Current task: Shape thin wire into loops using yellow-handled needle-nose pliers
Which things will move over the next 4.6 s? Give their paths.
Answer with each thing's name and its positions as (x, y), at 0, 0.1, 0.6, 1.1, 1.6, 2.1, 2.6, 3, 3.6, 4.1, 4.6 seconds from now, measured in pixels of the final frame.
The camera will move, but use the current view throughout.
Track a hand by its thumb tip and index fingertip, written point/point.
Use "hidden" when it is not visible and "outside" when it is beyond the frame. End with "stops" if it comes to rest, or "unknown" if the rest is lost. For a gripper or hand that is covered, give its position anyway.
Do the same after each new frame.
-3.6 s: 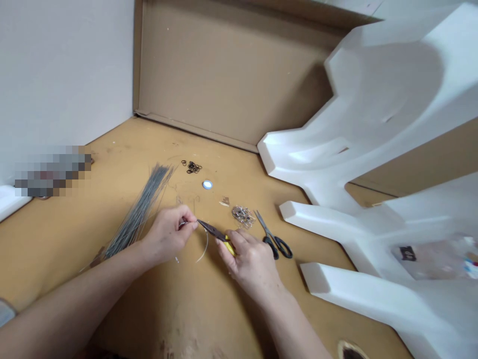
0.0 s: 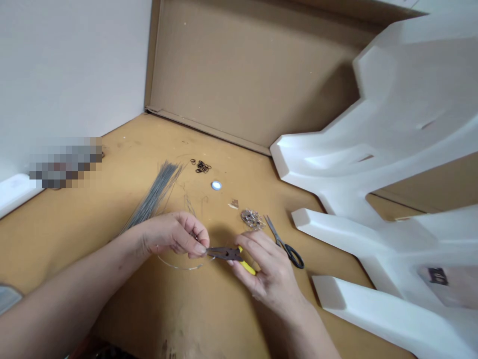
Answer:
yellow-handled needle-nose pliers: (237, 255) (236, 255) (236, 259) (239, 254) (237, 248) (236, 244) stops
thin looped wire piece: (196, 259) (195, 259) (195, 261) (204, 253) (206, 244) (211, 237) (209, 235) (209, 236) stops
left hand: (206, 253)/(202, 252) (206, 255)/(202, 252) (207, 258)/(204, 255) (210, 245)/(203, 241) (202, 232)/(199, 236) (209, 224)/(206, 228) (208, 224)/(208, 226) (207, 224)/(208, 228) (211, 227)/(209, 230) stops
right hand: (232, 253)/(231, 248) (231, 253)/(230, 248) (230, 254)/(228, 250) (235, 251)/(236, 250) (235, 248)/(236, 249) (228, 241)/(230, 249) stops

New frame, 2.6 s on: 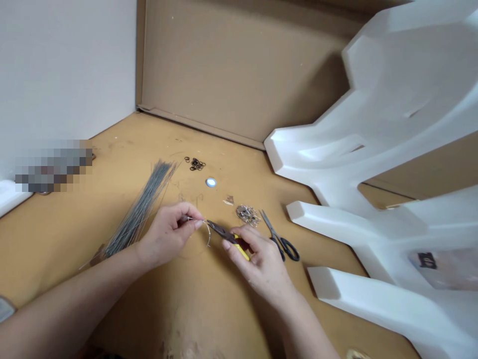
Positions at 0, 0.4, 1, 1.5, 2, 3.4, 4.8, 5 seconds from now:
yellow-handled needle-nose pliers: (232, 238) (231, 237) (231, 238) (231, 236) (232, 238) (223, 238) (216, 237) (216, 237)
right hand: (224, 239)/(226, 242) (225, 238)/(228, 239) (226, 238)/(228, 238) (225, 236)/(226, 238) (225, 237)/(225, 239) (217, 237)/(218, 240) (212, 239)/(214, 238) (211, 238)/(212, 239)

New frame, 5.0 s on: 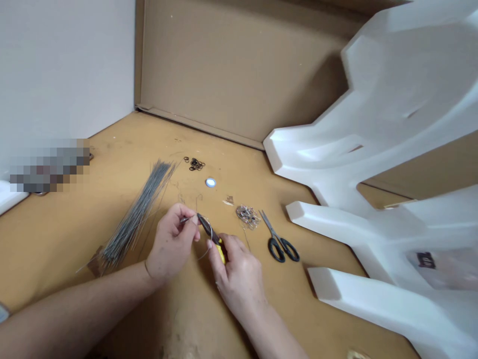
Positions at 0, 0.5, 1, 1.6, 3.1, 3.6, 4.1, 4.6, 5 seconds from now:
yellow-handled needle-nose pliers: (216, 238) (215, 238) (220, 244) (222, 243) (227, 257) (227, 255) (227, 247) stops
thin looped wire piece: (203, 229) (204, 231) (195, 229) (190, 238) (186, 254) (186, 246) (190, 241) stops
left hand: (197, 215)/(194, 218) (200, 215)/(196, 220) (197, 223)/(192, 223) (195, 233)/(192, 231) (194, 250)/(194, 254) (196, 249)/(194, 250) (197, 245)/(195, 245) (200, 246)/(195, 247) (200, 244)/(200, 243)
right hand: (211, 239)/(212, 240) (211, 240)/(211, 247) (214, 245)/(214, 244) (217, 246)/(215, 242) (224, 255)/(222, 246) (225, 254)/(224, 248) (224, 247)/(225, 241) (227, 251)/(227, 245) (225, 247)/(226, 241)

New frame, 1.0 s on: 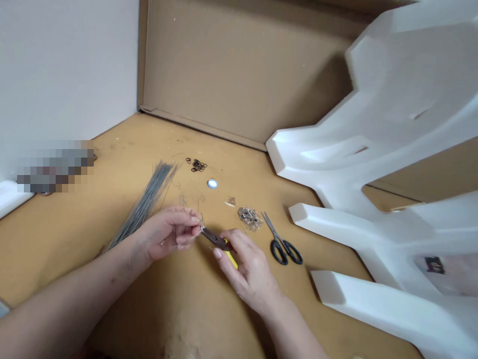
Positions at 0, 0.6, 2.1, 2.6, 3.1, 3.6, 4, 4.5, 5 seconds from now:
yellow-handled needle-nose pliers: (223, 245) (224, 245) (229, 259) (230, 256) (229, 249) (230, 253) (232, 250) (233, 240) (234, 243)
thin looped wire piece: (197, 230) (192, 239) (188, 255) (188, 247) (192, 242) (191, 245) (194, 243) (203, 233) (207, 237)
left hand: (200, 224)/(194, 224) (197, 234)/(194, 232) (197, 251)/(196, 255) (198, 250)/(196, 252) (199, 246)/(197, 246) (202, 247)/(197, 248) (202, 246)/(202, 244) (207, 223)/(199, 225) (211, 229)/(204, 229)
right hand: (217, 247)/(216, 246) (219, 247)/(217, 243) (226, 257)/(224, 247) (227, 256)/(226, 249) (226, 249)/(227, 243) (229, 253)/(229, 246) (227, 249)/(228, 243) (228, 242)/(228, 240) (229, 242)/(226, 240)

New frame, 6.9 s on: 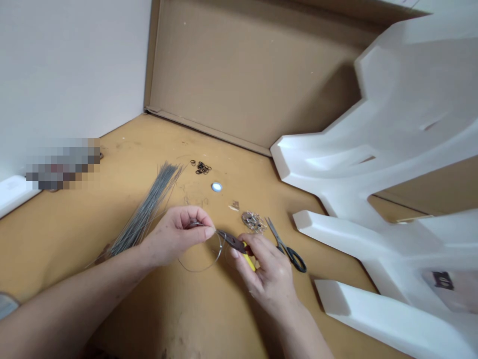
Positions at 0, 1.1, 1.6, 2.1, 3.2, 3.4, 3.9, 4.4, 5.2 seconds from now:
yellow-handled needle-nose pliers: (240, 246) (239, 245) (238, 239) (239, 224) (234, 227) (233, 227) (238, 228) (236, 237) (234, 246)
thin looped wire piece: (212, 243) (213, 243) (213, 235) (213, 222) (207, 225) (206, 224) (206, 227) (198, 235) (197, 245)
left hand: (214, 231)/(208, 233) (215, 230)/(208, 233) (215, 222)/(208, 224) (214, 211)/(209, 211) (205, 213)/(202, 216) (207, 212)/(203, 213) (209, 216)/(202, 216) (204, 231)/(202, 229) (204, 242)/(204, 241)
right hand: (235, 247)/(234, 245) (232, 246)/(233, 243) (233, 238)/(231, 238) (237, 225)/(235, 226) (228, 226)/(235, 232) (230, 227)/(235, 232) (232, 228)/(235, 225) (231, 236)/(232, 230) (230, 245)/(229, 239)

